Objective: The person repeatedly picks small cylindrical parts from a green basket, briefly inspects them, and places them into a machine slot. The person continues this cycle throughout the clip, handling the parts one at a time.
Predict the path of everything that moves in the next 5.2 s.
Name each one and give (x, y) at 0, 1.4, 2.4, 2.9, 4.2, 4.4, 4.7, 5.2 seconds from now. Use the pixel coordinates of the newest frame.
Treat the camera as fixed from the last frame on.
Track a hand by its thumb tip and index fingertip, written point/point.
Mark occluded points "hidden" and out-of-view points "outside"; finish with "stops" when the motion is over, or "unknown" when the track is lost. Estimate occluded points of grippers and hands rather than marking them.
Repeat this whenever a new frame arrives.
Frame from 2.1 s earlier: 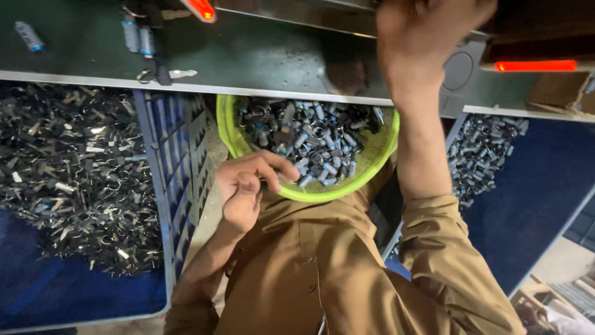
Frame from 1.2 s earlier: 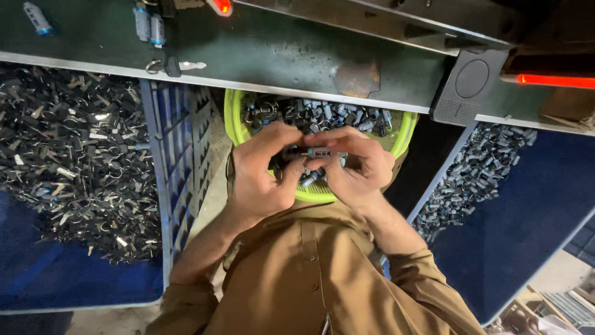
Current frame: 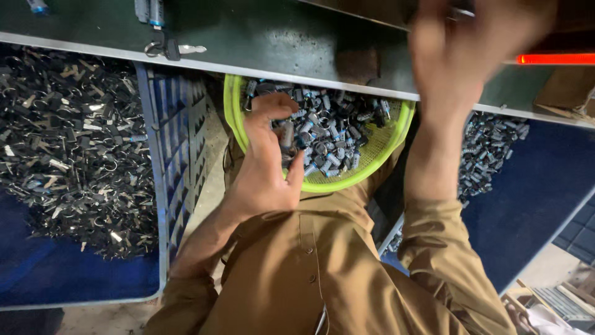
grey lock cylinder with blue tip: hidden hidden hidden (310, 132) hidden hidden outside outside
grey lock cylinder with blue tip: hidden hidden hidden hidden hidden hidden (312, 144) (336, 152)
left hand: (300, 154)/(284, 110) (294, 143)/(296, 144) (257, 147)/(265, 140) (301, 147)/(294, 126) (317, 124)/(301, 124) (308, 122)/(302, 119) (287, 152)/(299, 140) (317, 139)/(315, 132)
right hand: (423, 0)/outside (319, 142)/(332, 125) unknown

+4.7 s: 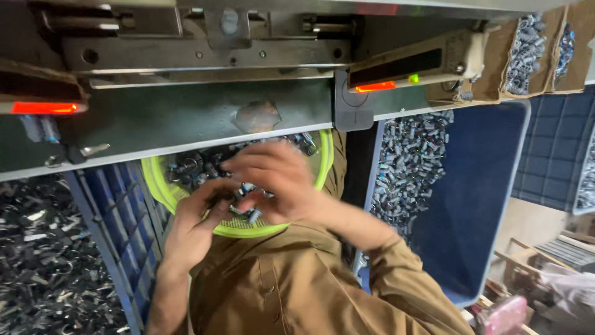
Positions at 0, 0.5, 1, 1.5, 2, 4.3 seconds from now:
grey lock cylinder with blue tip: (247, 189) (272, 189) (276, 158) (241, 8) (245, 13) hidden
black-headed key: hidden (224, 190) (212, 186) hidden hidden hidden
left hand: (225, 203)/(235, 189) (243, 186)/(238, 180) (218, 187)/(214, 188) (219, 204)/(225, 204) (209, 205)/(213, 203) (151, 160)/(137, 154)
right hand: (240, 195)/(243, 171) (253, 195)/(257, 182) (273, 164)/(292, 153) (244, 23)/(251, 20) (223, 192)/(217, 174) unknown

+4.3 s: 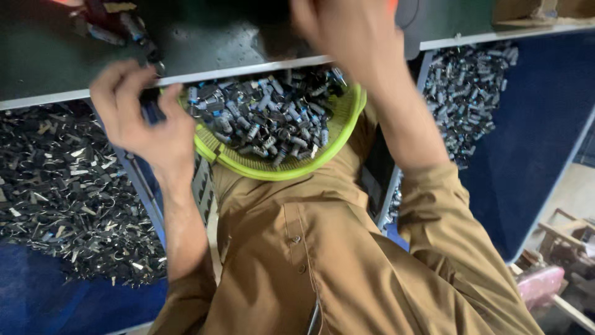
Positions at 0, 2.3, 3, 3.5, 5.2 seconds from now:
left hand: (170, 88)/(154, 77) (243, 128)/(242, 129) (228, 147)/(230, 147) (228, 150)/(229, 148) (245, 152)/(244, 145)

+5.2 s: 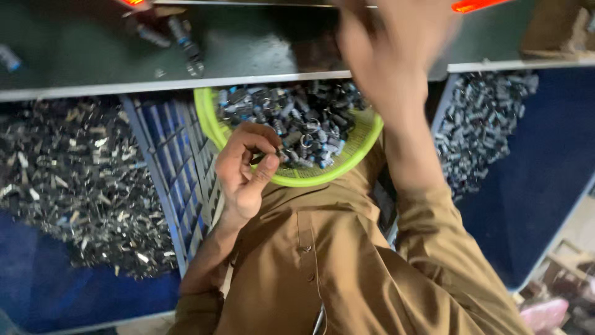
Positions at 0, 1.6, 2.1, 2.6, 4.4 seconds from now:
left hand: (269, 158)/(267, 151) (247, 131)/(255, 102) (264, 132)/(254, 111) (256, 138)/(261, 129) (241, 158)/(256, 154)

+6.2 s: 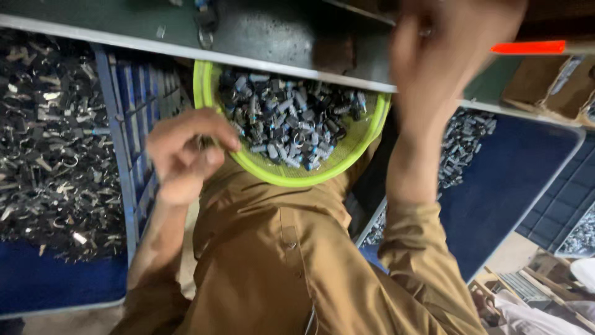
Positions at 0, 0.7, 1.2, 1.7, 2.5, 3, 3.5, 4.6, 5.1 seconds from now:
grey lock cylinder with blue tip: hidden (285, 129) (328, 112) hidden hidden hidden hidden hidden hidden
black-headed key: hidden (268, 131) (285, 139) hidden hidden hidden hidden hidden hidden
left hand: (211, 158)/(224, 144) (277, 132)/(271, 120) (292, 140)/(289, 129) (275, 142)/(276, 147) (293, 141)/(293, 139) (261, 174)/(263, 163) (302, 125)/(303, 124) (302, 154)/(301, 141) (264, 155)/(276, 157)
right hand: (394, 46)/(391, 27) (289, 131)/(281, 115) (333, 107)/(350, 113) unknown

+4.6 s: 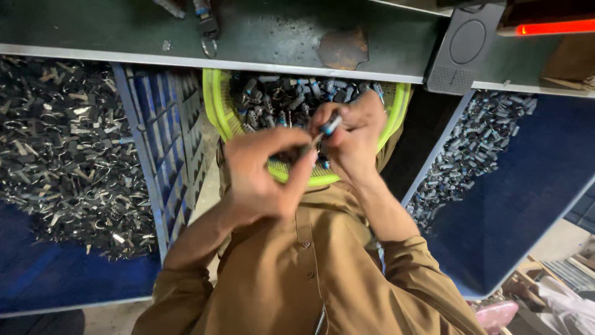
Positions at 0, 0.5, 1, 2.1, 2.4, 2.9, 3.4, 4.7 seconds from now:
grey lock cylinder with blue tip: hidden hidden hidden (361, 88) (385, 91) hidden hidden hidden
left hand: (311, 152)/(308, 139) (271, 156)/(286, 156) (278, 152)/(286, 153) (126, 155)/(216, 163) (262, 161)/(266, 151) (282, 160)/(295, 147) (261, 146)/(285, 131) (291, 136)/(291, 133)

